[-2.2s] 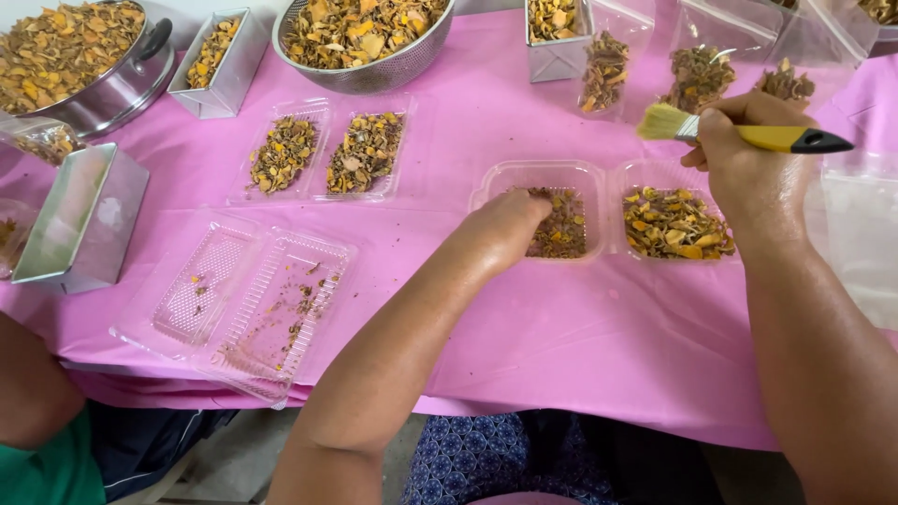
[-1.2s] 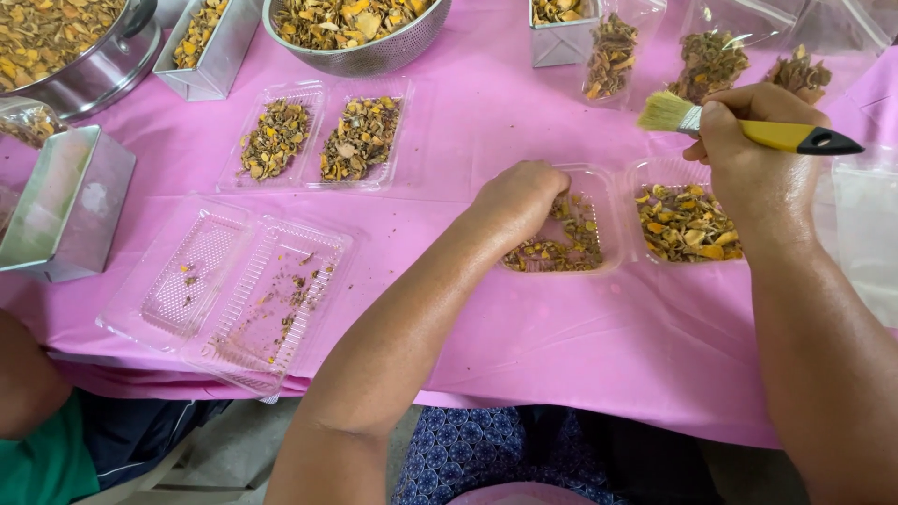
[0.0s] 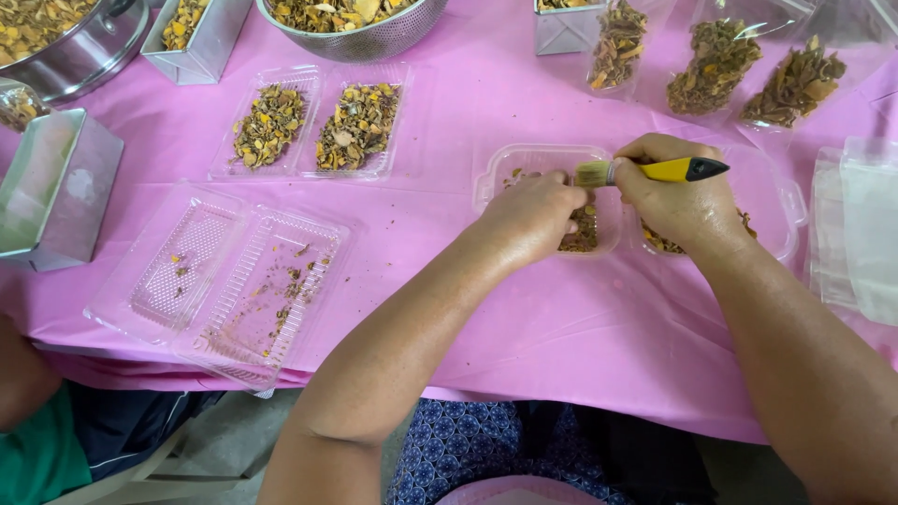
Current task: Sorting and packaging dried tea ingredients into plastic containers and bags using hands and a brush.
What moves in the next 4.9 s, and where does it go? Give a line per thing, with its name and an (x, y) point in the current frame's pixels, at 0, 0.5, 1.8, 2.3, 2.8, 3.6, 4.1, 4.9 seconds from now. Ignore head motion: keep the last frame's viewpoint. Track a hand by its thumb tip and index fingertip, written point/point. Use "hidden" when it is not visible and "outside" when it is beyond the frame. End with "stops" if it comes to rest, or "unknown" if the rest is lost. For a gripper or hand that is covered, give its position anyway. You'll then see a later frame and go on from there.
yellow-handled paintbrush: (651, 171) (651, 171) (662, 198) (682, 196) (653, 203) (679, 175) (748, 140) (804, 112)
dried yellow tea piece: hidden hidden (554, 171) (559, 171) (556, 173) (556, 182) (543, 144) (642, 182)
left hand: (572, 230)/(571, 222) (529, 228)/(554, 232) (554, 182)/(554, 173) (558, 181)/(557, 171) (556, 183)/(556, 173) (553, 184)/(565, 179) (546, 149)/(545, 136) (640, 188)/(657, 182)
right hand: (626, 168)/(612, 173) (625, 169)/(611, 174) (624, 183)/(606, 183) (627, 183)/(610, 180) (612, 193)/(596, 191) (635, 165)/(621, 168) (684, 124)/(680, 124) (774, 87)/(753, 88)

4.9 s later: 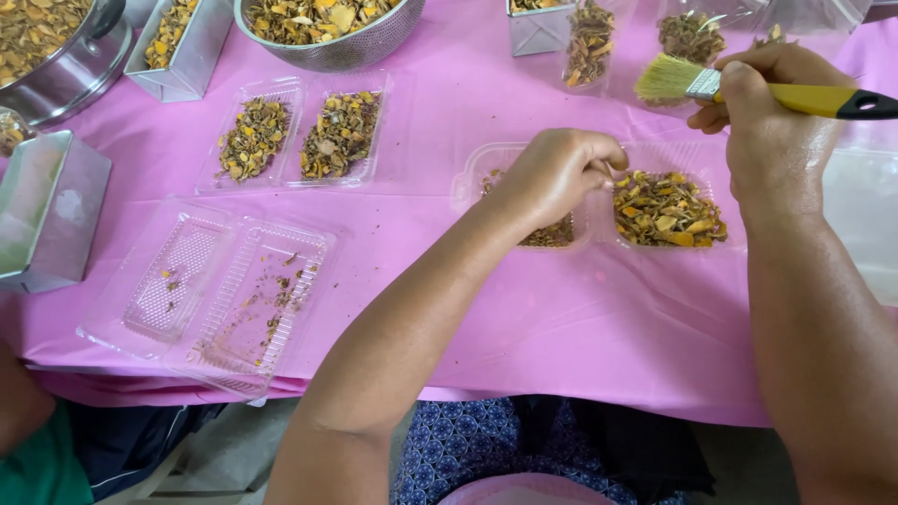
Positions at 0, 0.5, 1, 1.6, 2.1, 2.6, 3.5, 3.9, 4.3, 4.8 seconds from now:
yellow-handled paintbrush: (768, 95) (766, 96) (728, 115) (628, 192) (654, 170) (633, 173) (653, 147) (745, 102) (757, 95) (744, 101)
dried yellow tea piece: hidden hidden (524, 197) (526, 180) (523, 164) (521, 166) (527, 171) (528, 175) hidden hidden
left hand: (615, 178)/(632, 172) (557, 217)/(565, 196) (516, 205)/(527, 215) (525, 179)/(527, 170) (517, 163)/(520, 153) (521, 167)/(522, 155) (524, 175)/(526, 165) (527, 178)/(533, 171) (650, 194)/(653, 199) (540, 274)/(576, 239)
right hand: (737, 73)/(717, 75) (730, 78)/(711, 77) (691, 95)/(671, 97) (585, 185)/(570, 185) (602, 161)/(587, 162) (591, 160)/(576, 160) (606, 145)/(594, 149) (699, 78)/(685, 84) (730, 76)/(707, 80) (710, 83)/(691, 84)

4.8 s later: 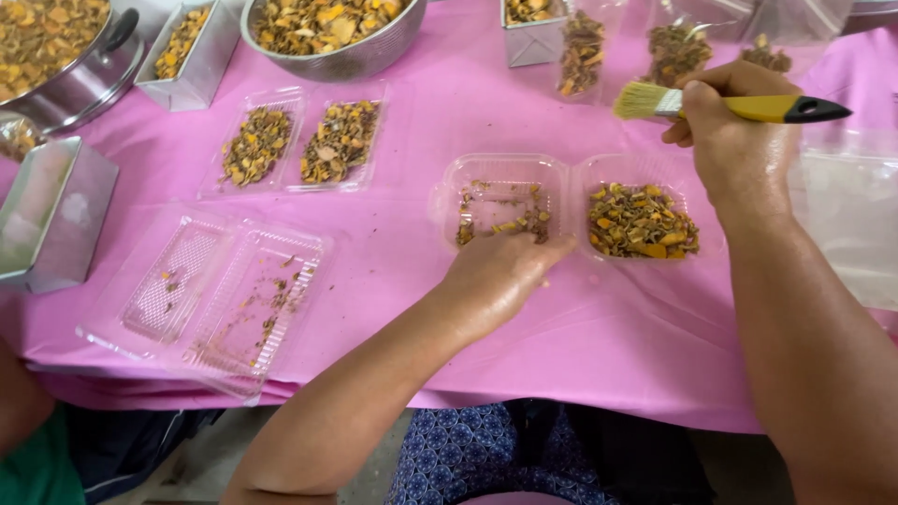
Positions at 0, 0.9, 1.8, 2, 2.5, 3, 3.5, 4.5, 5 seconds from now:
yellow-handled paintbrush: (730, 107) (708, 117) (697, 121) (697, 122) (639, 158) (597, 191) (610, 190) (592, 206) (616, 191)
left hand: (533, 278)/(568, 243) (483, 224)/(487, 213) (509, 241)/(497, 236) (489, 242)/(503, 238) (498, 185)/(506, 165) (497, 183)/(499, 155) (497, 184)/(495, 152) (496, 188)/(496, 149) (499, 181)/(494, 150)
right hand: (696, 90)/(677, 91) (672, 100)/(660, 108) (666, 108)/(649, 116) (665, 106)/(650, 113) (597, 146)/(584, 145) (559, 183)/(549, 182) (564, 183)/(552, 178) (550, 201)/(539, 201) (568, 182)/(557, 177)

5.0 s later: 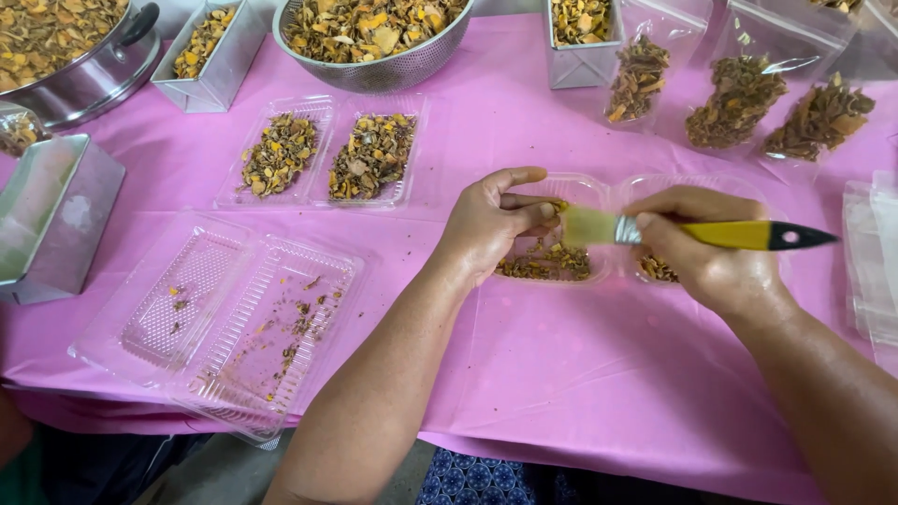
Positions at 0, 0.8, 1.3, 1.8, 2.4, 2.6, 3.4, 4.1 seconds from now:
yellow-handled paintbrush: (696, 233) (774, 185) (806, 152) (786, 161) (770, 171) (742, 168) (645, 219) (631, 217)
left hand: (554, 211)/(546, 177) (558, 216)/(554, 180) (688, 219)/(688, 222) (562, 259)/(577, 248) (552, 224)/(575, 225) (586, 233)/(581, 235) (574, 232)/(591, 226) (560, 249)/(573, 261)
right hand: (639, 220)/(626, 213) (719, 158)/(702, 151) (773, 134)/(749, 135) (745, 139)/(725, 140) (727, 147)/(709, 145) (705, 157)/(693, 149) (628, 215)/(612, 202) (627, 233)/(611, 215)

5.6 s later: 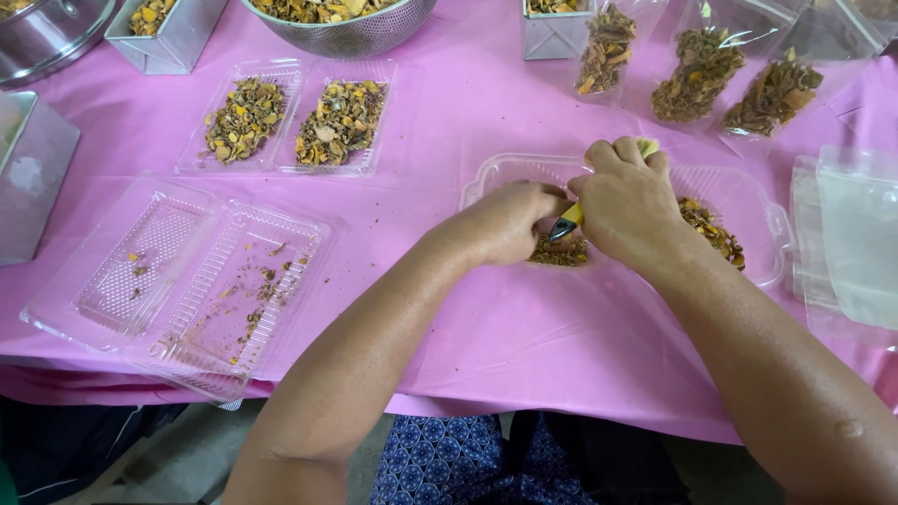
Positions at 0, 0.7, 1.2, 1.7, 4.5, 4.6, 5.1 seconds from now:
yellow-handled paintbrush: (599, 192) (606, 192) (601, 197) (609, 191) (567, 237) (567, 237) (590, 195)
dried brownish tea piece: hidden hidden hidden hidden (531, 200) (531, 200) (526, 175)
left hand: (533, 232)/(568, 222) (534, 236)/(542, 237) (547, 270)/(541, 252) (561, 270)/(561, 246) (533, 219)/(543, 201) (531, 213)/(539, 208) (526, 188)/(534, 176)
right hand: (590, 208)/(583, 203) (597, 208)/(584, 200) (592, 212)/(584, 205) (574, 225)/(582, 196) (796, 281)/(785, 232) (741, 276)/(726, 229) (606, 213)/(586, 179)

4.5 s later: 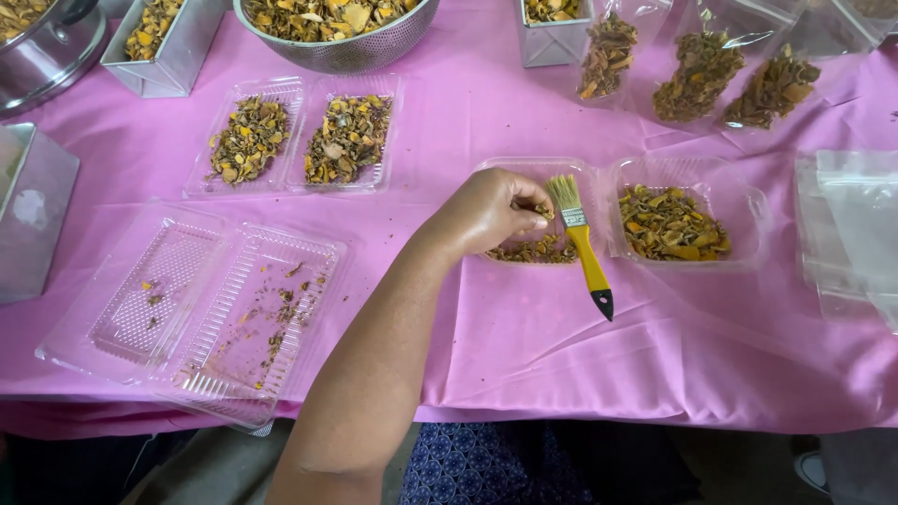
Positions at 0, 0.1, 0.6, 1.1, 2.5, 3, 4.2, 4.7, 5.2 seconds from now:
yellow-handled paintbrush: (581, 244) (581, 244) (601, 203) (668, 155) (672, 171) (703, 153) (667, 154) (766, 98) (771, 96)
dried brownish tea piece: (542, 210) (542, 211) (535, 186) (529, 180) (538, 172) (540, 176) (522, 171) (612, 178) hidden
left hand: (545, 229)/(554, 211) (543, 223)/(551, 218) (536, 199)/(543, 187) (533, 192)/(536, 182) (541, 184)/(548, 175) (544, 185)/(547, 177) (529, 181)/(532, 172) (623, 188)/(619, 179) (693, 199)/(698, 202)
right hand: (811, 280)/(798, 232) (758, 277)/(740, 232) (621, 221)/(600, 189) (633, 143)/(632, 143) (646, 153)/(642, 168) (674, 133)/(671, 141) (644, 141)/(645, 144) (747, 72)/(748, 87) (753, 70)/(753, 86)

